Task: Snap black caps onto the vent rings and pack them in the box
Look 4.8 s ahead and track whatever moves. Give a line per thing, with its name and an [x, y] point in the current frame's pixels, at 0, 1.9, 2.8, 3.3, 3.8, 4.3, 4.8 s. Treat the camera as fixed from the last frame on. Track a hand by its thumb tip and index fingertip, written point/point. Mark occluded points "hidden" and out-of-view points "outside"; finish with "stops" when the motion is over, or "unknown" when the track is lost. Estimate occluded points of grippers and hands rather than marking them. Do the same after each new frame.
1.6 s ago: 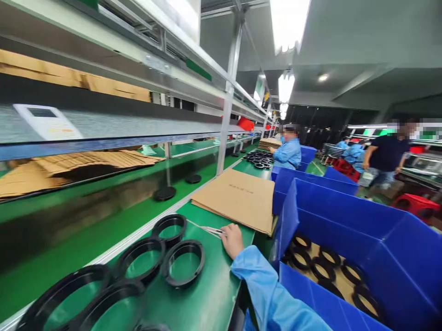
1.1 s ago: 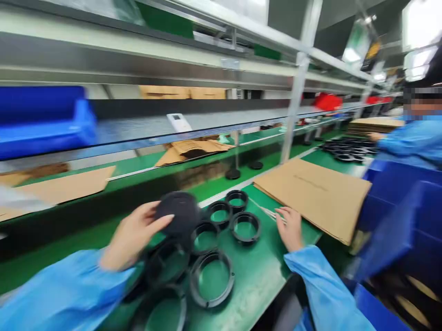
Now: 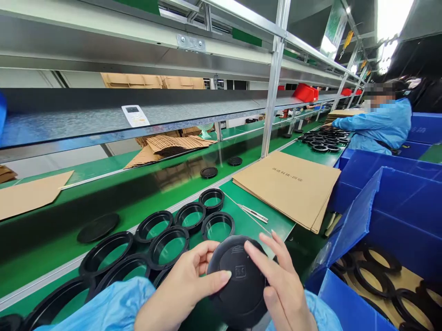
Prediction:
round black louvered vent cap: [238, 280] hidden [248, 233] stops
round black louvered vent cap: [98, 228] [104, 214] outside outside outside [253, 305] [226, 326]
left hand: [233, 273]/[231, 251] [102, 225]/[98, 220] outside/[250, 287] outside/[262, 297] outside/[240, 289] [244, 318]/[229, 283] [204, 297]/[219, 292]

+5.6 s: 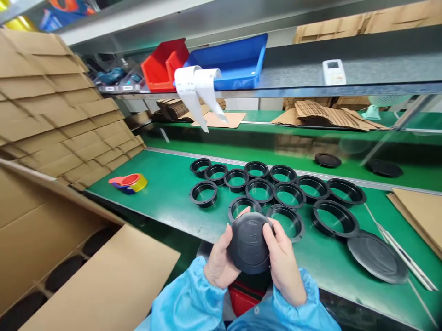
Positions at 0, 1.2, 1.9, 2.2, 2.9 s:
round black louvered vent cap: [251, 243] [229, 247] [248, 243] [246, 235] [222, 244]
left hand: [230, 221]/[246, 211] [211, 220]/[242, 229] [233, 213]/[256, 223] [231, 206]/[256, 218] [220, 215]/[238, 225]
right hand: [267, 226]/[261, 218] [235, 277]/[229, 252] [269, 234]/[258, 227] [274, 231]/[264, 225] [209, 286]/[222, 227]

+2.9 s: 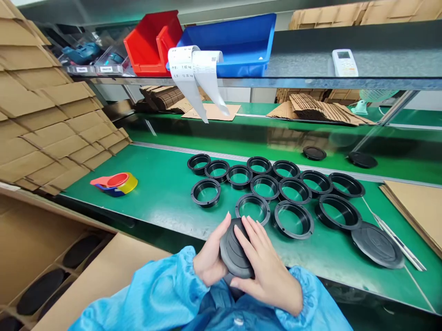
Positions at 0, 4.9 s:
round black louvered vent cap: [314, 154] [273, 148]
left hand: [233, 217]/[252, 226] [203, 181]/[198, 167]
right hand: [230, 295]/[237, 230] [274, 141]/[280, 147]

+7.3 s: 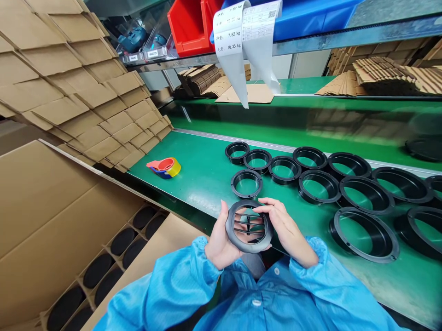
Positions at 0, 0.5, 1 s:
round black louvered vent cap: [249, 226] [248, 225] [239, 221]
left hand: [226, 202]/[255, 208] [225, 203]/[254, 210] [225, 197]/[248, 200]
right hand: [270, 210]/[255, 211] [267, 214]/[252, 211] [238, 243]/[234, 199]

